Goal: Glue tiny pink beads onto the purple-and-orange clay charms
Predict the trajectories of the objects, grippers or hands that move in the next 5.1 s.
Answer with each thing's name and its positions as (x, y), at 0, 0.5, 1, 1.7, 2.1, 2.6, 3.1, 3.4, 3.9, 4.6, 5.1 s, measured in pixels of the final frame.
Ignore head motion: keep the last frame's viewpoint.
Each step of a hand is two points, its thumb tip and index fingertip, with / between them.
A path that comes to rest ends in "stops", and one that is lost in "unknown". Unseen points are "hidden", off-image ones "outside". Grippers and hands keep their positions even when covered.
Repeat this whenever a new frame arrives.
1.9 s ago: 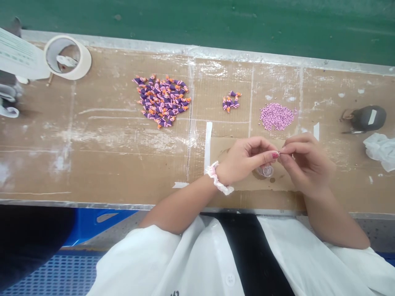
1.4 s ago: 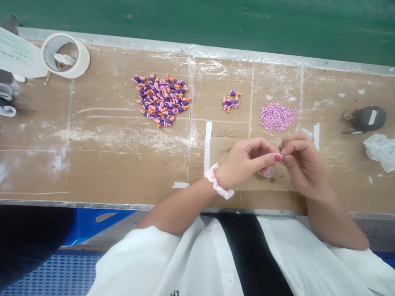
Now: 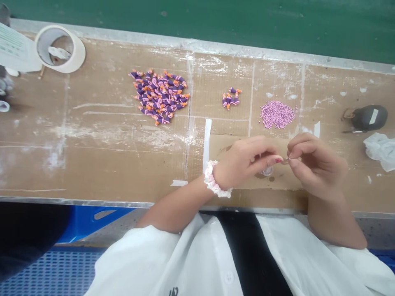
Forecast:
purple-and-orange clay charm: hidden hidden hidden hidden hidden hidden hidden (230, 130) (235, 124) (268, 151) (282, 170)
thin glue applicator pin: hidden hidden hidden hidden hidden hidden hidden hidden (283, 154) (288, 160) (287, 173)
left hand: (283, 159)/(276, 162) (270, 134)/(261, 144) (244, 123)/(242, 132) (187, 105)/(188, 104) (181, 97)/(187, 98) (223, 96)/(218, 112) (242, 108)/(241, 127) (233, 120)/(241, 118) (236, 124)/(244, 113) (276, 141)/(264, 152) (294, 159)/(277, 168)
right hand: (287, 160)/(293, 166) (274, 168)/(278, 176) (280, 168)/(281, 172) (279, 163)/(281, 168) (277, 163)/(279, 169) (281, 159)/(283, 166) (283, 155)/(285, 162) (282, 155)/(284, 160) (285, 153)/(288, 160) (288, 162)/(296, 168) (289, 171)/(294, 181)

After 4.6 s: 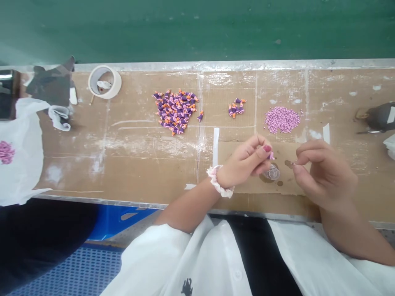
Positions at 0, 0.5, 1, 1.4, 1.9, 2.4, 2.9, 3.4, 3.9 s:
purple-and-orange clay charm: (271, 155) (286, 173) (286, 177) (284, 176) (271, 150) (267, 145) (263, 141) (260, 137) (278, 154)
thin glue applicator pin: (293, 164) (292, 176) (291, 179) (290, 178) hidden hidden hidden hidden hidden
left hand: (277, 146)/(268, 156) (296, 162)/(282, 171) (297, 168)/(282, 175) (297, 167)/(278, 173) (274, 137)/(266, 150) (249, 117)/(244, 107) (256, 125)/(252, 123) (261, 134)/(264, 134) (280, 153)/(280, 153)
right hand: (294, 165)/(300, 170) (294, 174)/(298, 184) (291, 175)/(296, 184) (290, 177)/(292, 185) (296, 160)/(295, 161) (294, 136)/(290, 136) (295, 134)/(294, 138) (293, 132)/(290, 136) (290, 149)/(289, 153)

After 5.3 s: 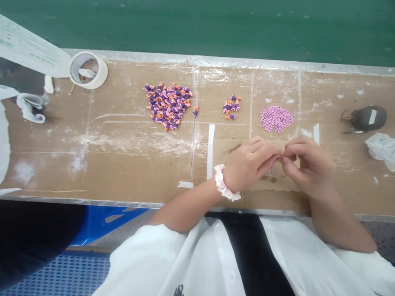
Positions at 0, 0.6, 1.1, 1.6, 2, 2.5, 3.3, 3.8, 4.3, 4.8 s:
purple-and-orange clay charm: (196, 112) (196, 112) (197, 111) (215, 108) (259, 144) (272, 162) (269, 161) (267, 160) hidden hidden
thin glue applicator pin: hidden hidden hidden (271, 171) (283, 161) (281, 166) (279, 167) hidden hidden hidden
left hand: (279, 158)/(280, 161) (238, 125)/(238, 125) (194, 115)/(195, 113) (216, 111)/(214, 115) (266, 143)/(258, 146) (284, 158)/(272, 163) (285, 162)/(271, 166) (286, 162)/(271, 166) (241, 110)/(237, 100) (244, 123)/(243, 118)
right hand: (282, 157)/(285, 162) (290, 158)/(296, 165) (275, 170)/(280, 177) (274, 171)/(280, 181) (284, 163)/(288, 169) (281, 166)/(286, 172) (279, 167)/(281, 172) (278, 166)/(280, 172) (291, 136)/(288, 136) (285, 134)/(280, 134)

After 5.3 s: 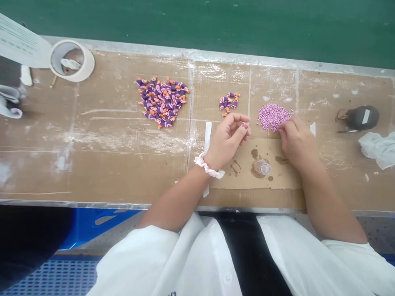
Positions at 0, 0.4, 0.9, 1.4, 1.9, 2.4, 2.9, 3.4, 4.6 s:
purple-and-orange clay charm: hidden hidden (259, 135) (272, 152) (273, 154) (276, 158) hidden hidden hidden
left hand: (247, 126)/(248, 124) (248, 129)/(250, 127) (259, 135)/(261, 134) (282, 151)/(273, 155) (276, 155)/(273, 157) (275, 161)/(277, 164) (277, 163)/(275, 166) (285, 167)/(279, 169) (270, 163)/(264, 172)
right hand: (280, 129)/(278, 133) (285, 130)/(282, 131) (283, 129)/(281, 132) (278, 149)/(278, 151) (276, 154)/(279, 155) (276, 158)/(281, 163) (278, 159)/(282, 164) (283, 161)/(288, 165) (276, 165)/(279, 170)

